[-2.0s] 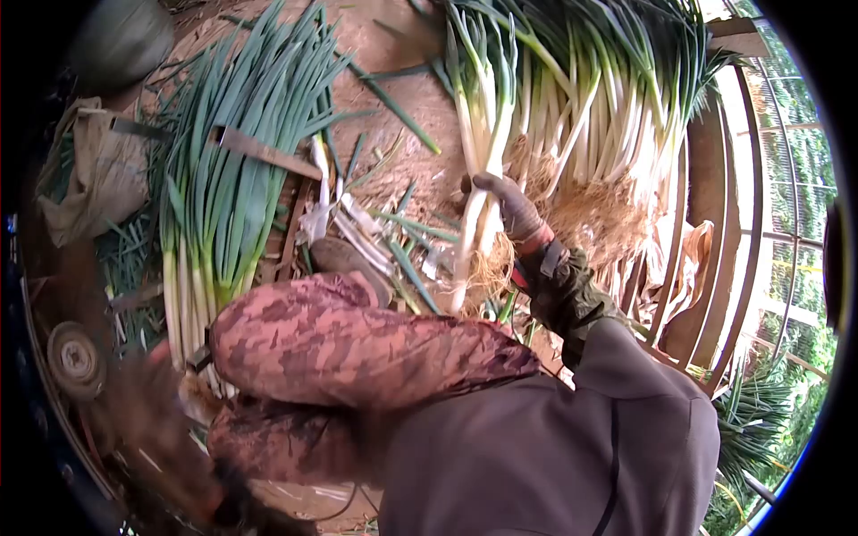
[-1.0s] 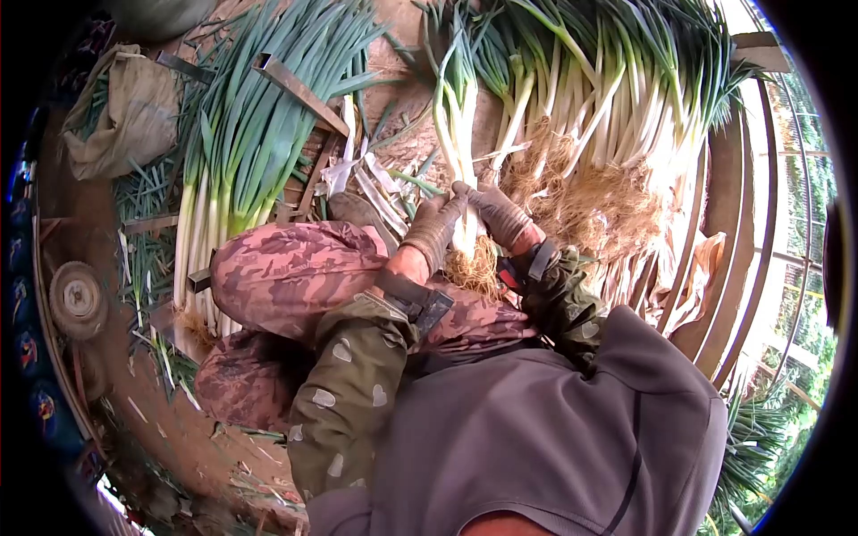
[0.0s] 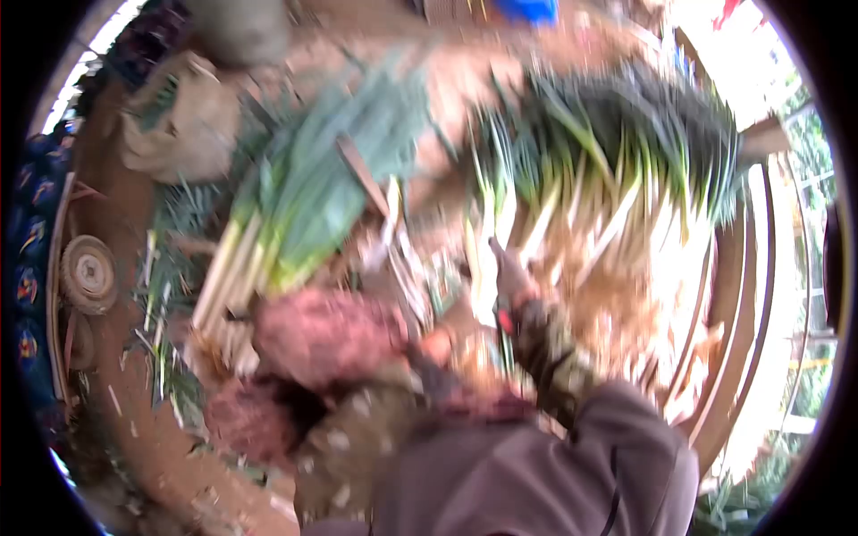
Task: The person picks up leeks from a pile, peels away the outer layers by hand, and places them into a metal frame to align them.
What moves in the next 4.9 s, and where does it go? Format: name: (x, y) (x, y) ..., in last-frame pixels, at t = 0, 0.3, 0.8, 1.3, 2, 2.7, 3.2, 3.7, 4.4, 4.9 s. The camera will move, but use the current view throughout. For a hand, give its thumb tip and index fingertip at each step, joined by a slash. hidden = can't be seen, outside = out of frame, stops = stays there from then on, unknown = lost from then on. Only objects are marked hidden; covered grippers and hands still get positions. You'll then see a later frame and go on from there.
bunch of leeks: (491, 221) (514, 160) (471, 113) (160, 201) (215, 257) hidden hidden hidden hidden hidden
bent leek: hidden hidden hidden hidden hidden (184, 308) (188, 298) (179, 275) (215, 245) (177, 283)
left hand: (488, 326)/(478, 285) (465, 311)/(458, 248) (335, 303)/(304, 229) (154, 301)/(136, 279) (200, 319)/(192, 309) (127, 363)/(139, 356) (131, 368)/(136, 355) (153, 392)/(156, 379) (220, 416)/(219, 418) (191, 408)/(192, 387)
right hand: (490, 240)/(472, 244) (501, 191)/(486, 183) (431, 203)/(431, 87) (154, 227)/(147, 222) (226, 257)/(220, 247) (161, 333)/(181, 338) (178, 323)/(195, 320) (182, 235)/(165, 241) (123, 219)/(113, 221) (137, 248)/(125, 253)

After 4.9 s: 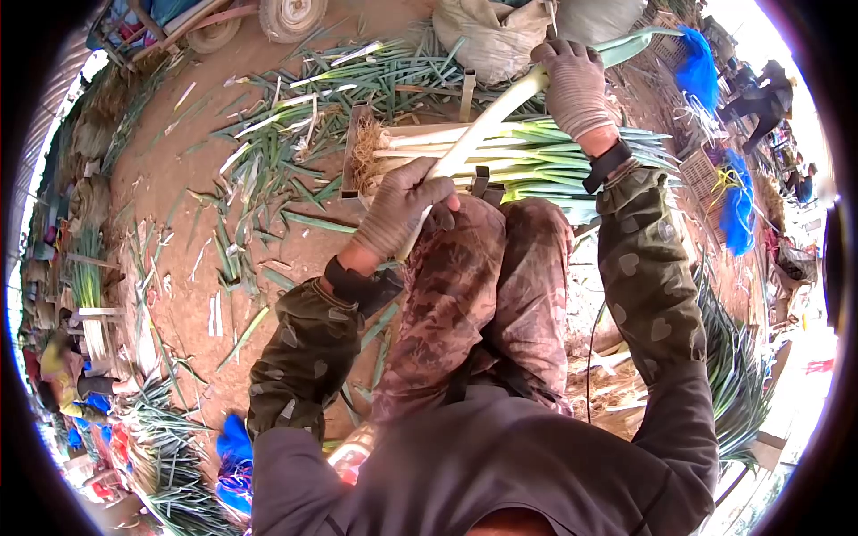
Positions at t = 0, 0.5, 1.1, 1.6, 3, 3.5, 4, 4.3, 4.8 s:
bent leek: (499, 111) (482, 138) (481, 156) (454, 84) (408, 85) stops
left hand: (453, 183)/(456, 173) (436, 163)/(466, 179) (409, 163)/(430, 175) (338, 69)/(341, 74) (401, 146)/(397, 141) (441, 155)/(432, 140) (437, 149)/(430, 133) (437, 139)/(431, 133) (434, 151)/(426, 149)
right hand: (549, 70)/(538, 55) (555, 94)/(533, 82) (541, 145)/(528, 135) (521, 58)/(517, 41) (494, 141)/(485, 139) (493, 146)/(483, 145) (511, 169)/(508, 155) (473, 171)/(471, 166) (519, 168)/(527, 133)

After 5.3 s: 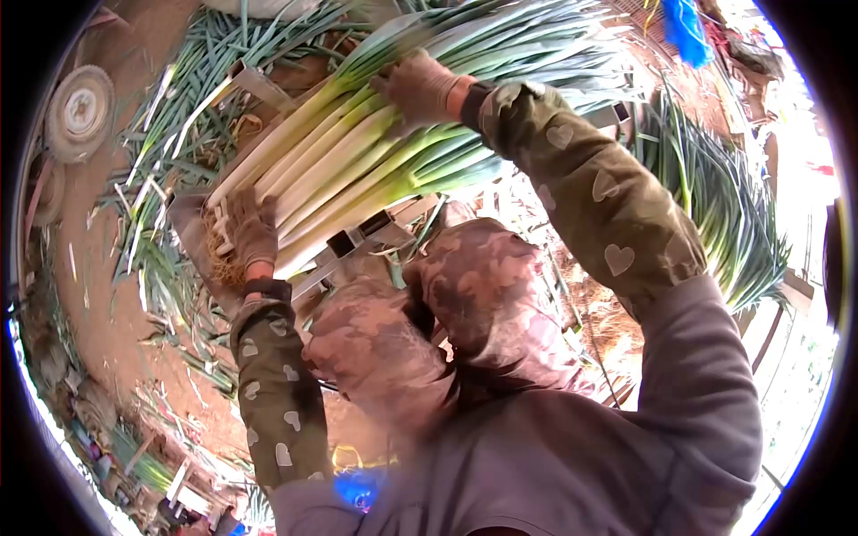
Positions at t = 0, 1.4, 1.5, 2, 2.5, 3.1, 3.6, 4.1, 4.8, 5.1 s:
bunch of leeks: hidden (726, 313) (726, 313) (718, 324) (718, 325) (640, 269) (634, 265) (645, 276) (378, 105) (351, 132)
right hand: (389, 136)/(382, 82) (703, 324)/(713, 343) (705, 329)/(710, 348) (692, 330)/(697, 340) (700, 333)/(693, 334) (603, 310)/(593, 299) (588, 321)/(597, 296) (644, 251)/(627, 247) (415, 148)/(397, 123) (368, 125)/(358, 95)

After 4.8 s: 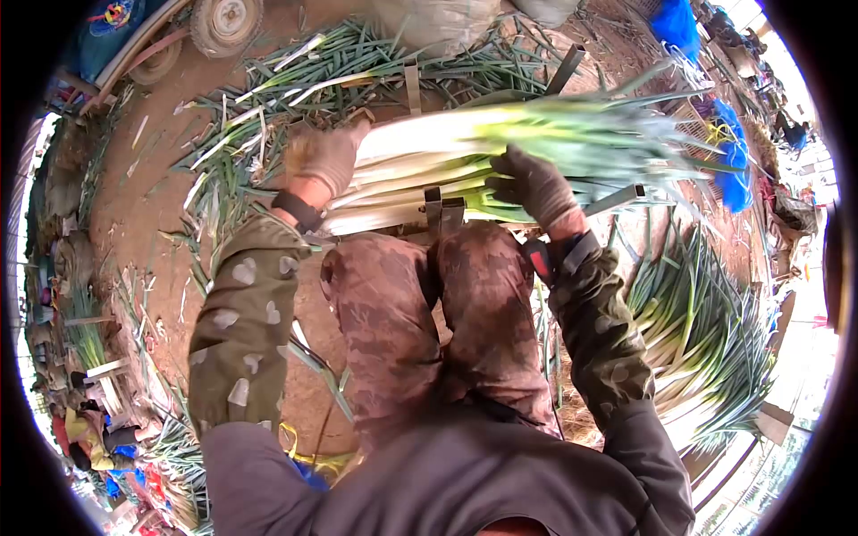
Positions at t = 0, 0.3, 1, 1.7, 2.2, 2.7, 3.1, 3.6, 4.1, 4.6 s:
bunch of leeks: (489, 130) (459, 144) (423, 113) hidden hidden hidden hidden hidden hidden hidden
single leek: hidden hidden hidden hidden hidden (436, 162) (414, 124) (418, 137) (425, 134) (426, 128)
left hand: (347, 146)/(358, 132) (348, 175)/(358, 161) (330, 134)/(333, 130) (337, 138)/(338, 136) (343, 136)/(342, 124) (365, 196)/(360, 182) (345, 146)/(348, 138) (332, 148)/(334, 150) (333, 151)/(333, 150) (391, 154)/(378, 123)
right hand: (498, 168)/(495, 147) (476, 141)/(478, 121) (438, 107)/(439, 96) (531, 101)/(523, 84) (494, 142)/(481, 115) (461, 168)/(458, 148) (458, 132)/(458, 112) (443, 149)/(437, 122) (451, 133)/(458, 119) (459, 131)/(462, 128)

